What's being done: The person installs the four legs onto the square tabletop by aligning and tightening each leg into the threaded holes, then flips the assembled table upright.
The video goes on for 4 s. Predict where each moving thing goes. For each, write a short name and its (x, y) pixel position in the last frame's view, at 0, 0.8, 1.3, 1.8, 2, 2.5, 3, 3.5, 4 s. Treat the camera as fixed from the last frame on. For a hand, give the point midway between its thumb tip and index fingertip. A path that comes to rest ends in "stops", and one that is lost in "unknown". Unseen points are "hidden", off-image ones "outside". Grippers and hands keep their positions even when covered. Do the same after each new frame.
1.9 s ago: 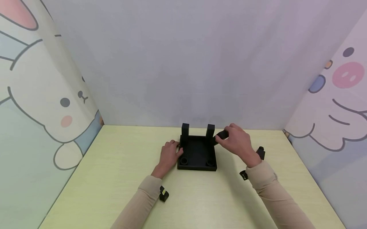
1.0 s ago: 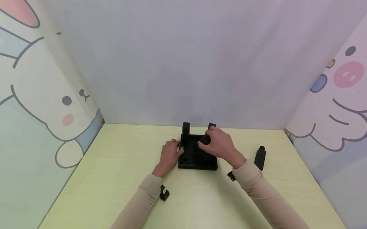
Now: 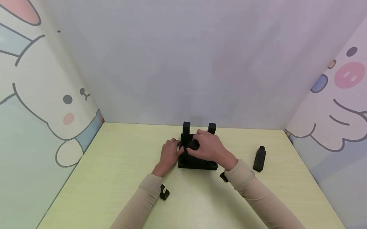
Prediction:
right hand: (192, 149) (187, 148) (186, 151) (189, 154) (193, 156) (206, 154) (215, 149) stops

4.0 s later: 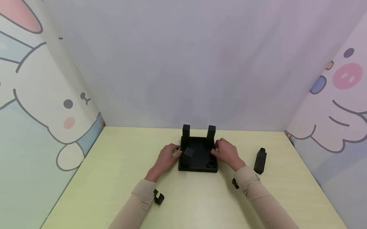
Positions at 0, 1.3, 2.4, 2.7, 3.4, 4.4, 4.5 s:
left hand: (180, 151) (190, 153) (187, 150) stops

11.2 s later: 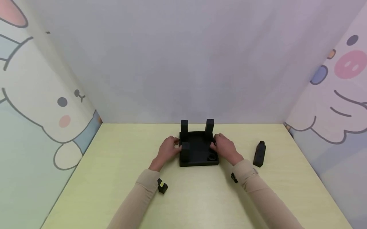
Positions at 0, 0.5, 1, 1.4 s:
right hand: (215, 145) (226, 144) (249, 147) (261, 152)

